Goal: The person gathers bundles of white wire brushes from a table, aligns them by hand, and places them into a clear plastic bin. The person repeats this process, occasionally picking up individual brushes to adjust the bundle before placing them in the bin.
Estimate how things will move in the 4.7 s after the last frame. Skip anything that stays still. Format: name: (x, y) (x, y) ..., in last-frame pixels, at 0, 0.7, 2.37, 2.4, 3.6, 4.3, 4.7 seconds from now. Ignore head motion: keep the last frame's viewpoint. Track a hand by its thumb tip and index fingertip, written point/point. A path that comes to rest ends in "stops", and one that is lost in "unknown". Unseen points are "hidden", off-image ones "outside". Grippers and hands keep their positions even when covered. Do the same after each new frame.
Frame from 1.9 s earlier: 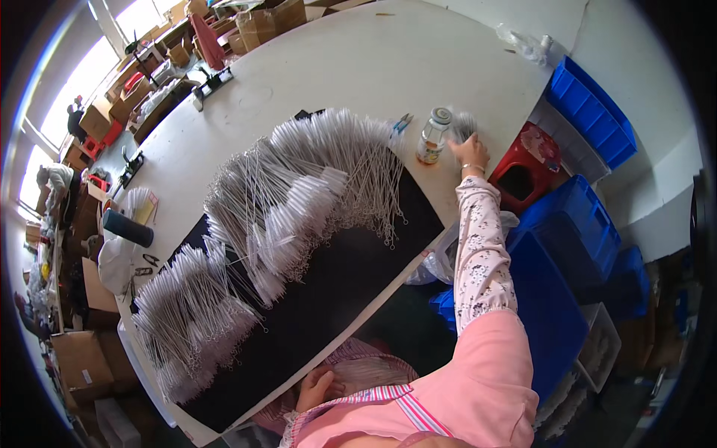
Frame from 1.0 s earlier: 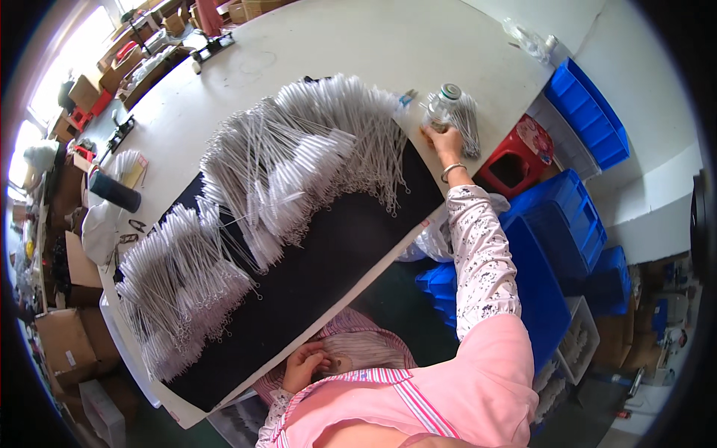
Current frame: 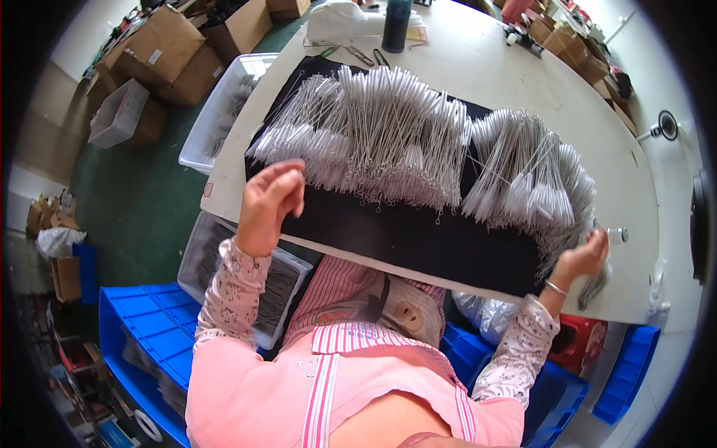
bundle of white wire brushes: hidden (383, 120) (355, 104) (352, 103) (313, 171) (283, 224) (256, 218)
left hand: (292, 171)/(304, 169) (388, 119)/(375, 123) (374, 115)/(367, 100) (373, 116)/(365, 101) (371, 163)/(365, 157) (303, 197)/(306, 212) (289, 199)/(297, 192)
right hand: (598, 232)/(597, 227) (397, 131)/(408, 110) (389, 126)/(399, 103) (391, 126)/(401, 103) (371, 136)/(388, 110) (304, 297)/(312, 233) (235, 214)/(245, 208)

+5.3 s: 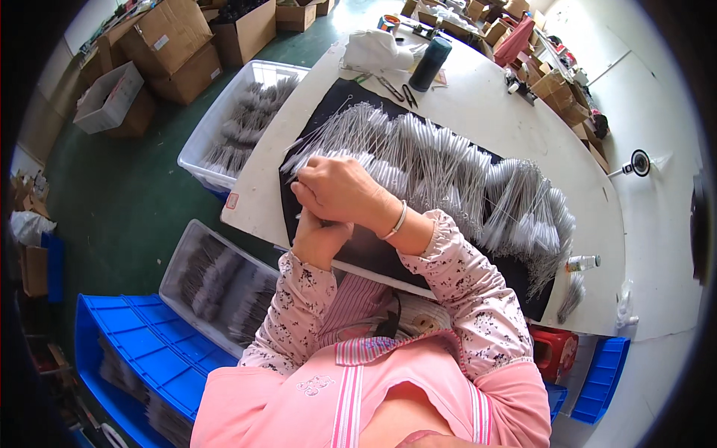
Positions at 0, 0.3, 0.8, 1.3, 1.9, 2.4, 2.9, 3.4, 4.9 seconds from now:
bundle of white wire brushes: (311, 185) (320, 225) (347, 250) (389, 295) (396, 265) (385, 254) (388, 250) (387, 251) (402, 261)
left hand: (333, 201)/(333, 190) (340, 210)/(344, 204) (363, 255)/(377, 261) (398, 338)/(400, 323) (389, 318)/(392, 303) (386, 306)/(376, 268) (388, 300)/(374, 263) (391, 303)/(374, 265) (393, 300)/(379, 284)
right hand: (298, 189)/(314, 187) (309, 224)/(328, 222) (354, 349)/(376, 314) (402, 295)/(401, 276) (422, 271)/(417, 257) (402, 266)/(397, 249) (409, 262)/(407, 254) (411, 262)/(396, 252) (416, 264)/(399, 250)

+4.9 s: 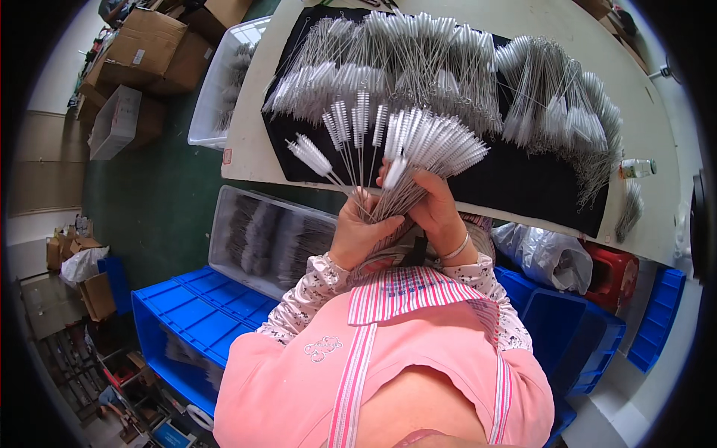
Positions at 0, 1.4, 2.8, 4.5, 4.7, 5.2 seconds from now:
bundle of white wire brushes: (401, 170) (473, 207) (638, 202) (640, 210) stops
bundle of white wire brushes: hidden hidden hidden (407, 30) (390, 25) (383, 23)
left hand: (400, 218)/(381, 202) (439, 230)/(439, 263) (479, 199)/(486, 221) (421, 48)/(386, 28) (401, 32)/(400, 32) (406, 19)/(401, 26)
right hand: (416, 170)/(395, 157) (496, 237)/(478, 180) (627, 203)/(638, 215) (450, 47)/(444, 27) (437, 44)/(432, 31) (476, 29)/(473, 34)

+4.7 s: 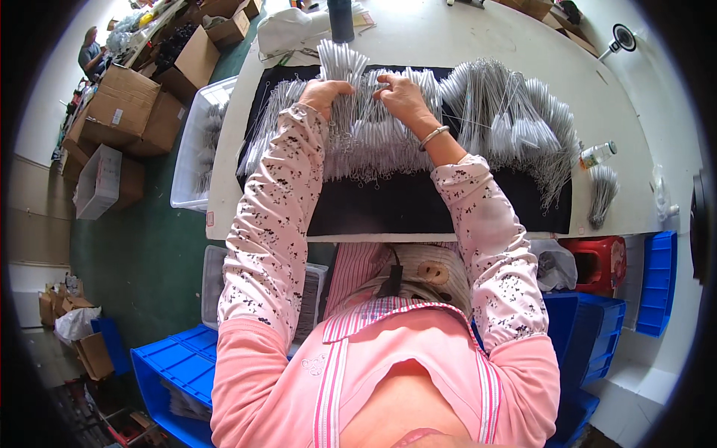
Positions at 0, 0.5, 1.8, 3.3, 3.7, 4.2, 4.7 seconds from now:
bundle of white wire brushes: (341, 81) (333, 81) (393, 83) (325, 59) (339, 114) (410, 169) (438, 228)
left hand: (351, 86)/(350, 85) (352, 73)/(349, 81) (412, 76)/(414, 88) (358, 61)/(357, 60) (346, 104)/(372, 106) (386, 245)/(382, 223) (439, 238)/(449, 219)
right hand: (383, 92)/(379, 79) (416, 69)/(415, 74) (407, 73)/(409, 85) (358, 89)/(356, 94) (377, 179)/(360, 178) (439, 236)/(426, 236) (476, 204)/(472, 230)

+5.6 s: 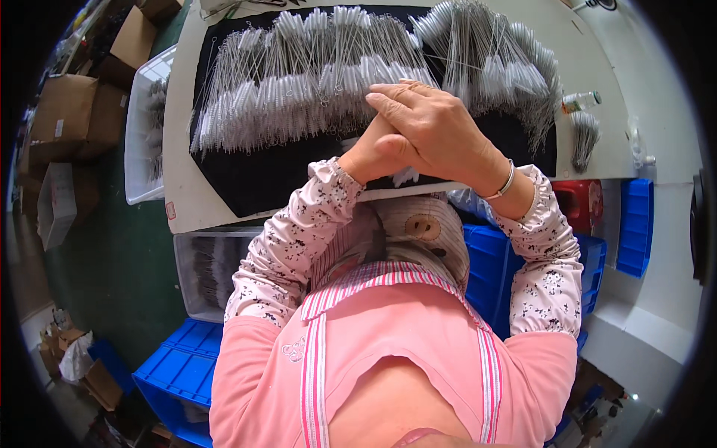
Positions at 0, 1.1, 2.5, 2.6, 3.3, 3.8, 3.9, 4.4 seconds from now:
bundle of white wire brushes: (403, 157) (448, 188) (343, 142) (347, 142) (378, 141) (384, 140) (384, 141) (401, 147)
left hand: (432, 141)/(434, 106) (415, 242)/(446, 266) (385, 189)/(370, 176) (386, 191)/(372, 177) (382, 187)/(363, 165) (387, 188)/(366, 175) (387, 191)/(365, 181) (408, 218)/(389, 173)
right hand: (377, 143)/(377, 97) (426, 248)/(428, 228) (398, 125)/(384, 125) (397, 126)/(384, 125) (390, 155)/(382, 138) (393, 155)/(391, 137) (396, 156)/(392, 137) (407, 161)/(391, 138)

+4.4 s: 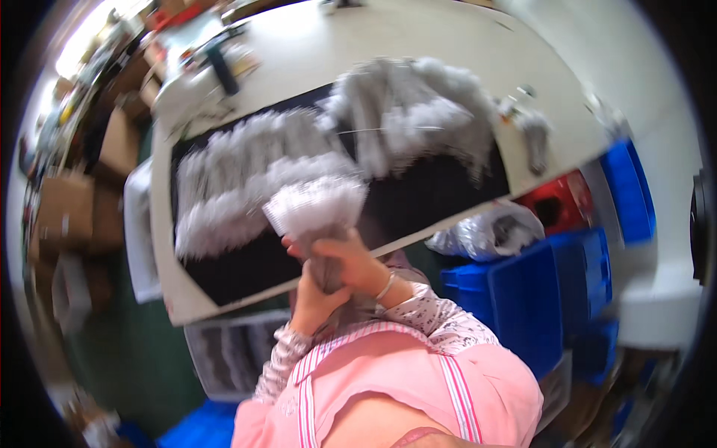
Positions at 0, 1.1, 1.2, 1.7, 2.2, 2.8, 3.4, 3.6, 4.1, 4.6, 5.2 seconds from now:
bundle of white wire brushes: (534, 139) (534, 139) (534, 139) (534, 139) (534, 139) (534, 139) (534, 139) (534, 139) (534, 139) (537, 141) (531, 182)
bundle of white wire brushes: (322, 230) (415, 225) (409, 228) (442, 237) (561, 186) (567, 150) (556, 148) (557, 151) (555, 145) (562, 152) (562, 152)
left hand: (350, 287)/(326, 252) (395, 282)/(379, 226) (394, 286)/(385, 237) (418, 296)/(409, 247) (412, 258)/(416, 236) (420, 262)/(416, 234) (419, 265)/(415, 236) (419, 264)/(416, 234) (423, 258)/(419, 230) (424, 245)/(424, 225) (517, 188)/(525, 211)
right hand: (318, 243)/(305, 227) (420, 240)/(391, 220) (415, 243)/(392, 225) (429, 243)/(424, 232) (552, 180)/(551, 186) (555, 145)/(577, 152) (549, 147)/(569, 149) (551, 151)/(571, 152) (561, 138)/(569, 150) (525, 160)/(549, 151) (517, 203)/(542, 192)

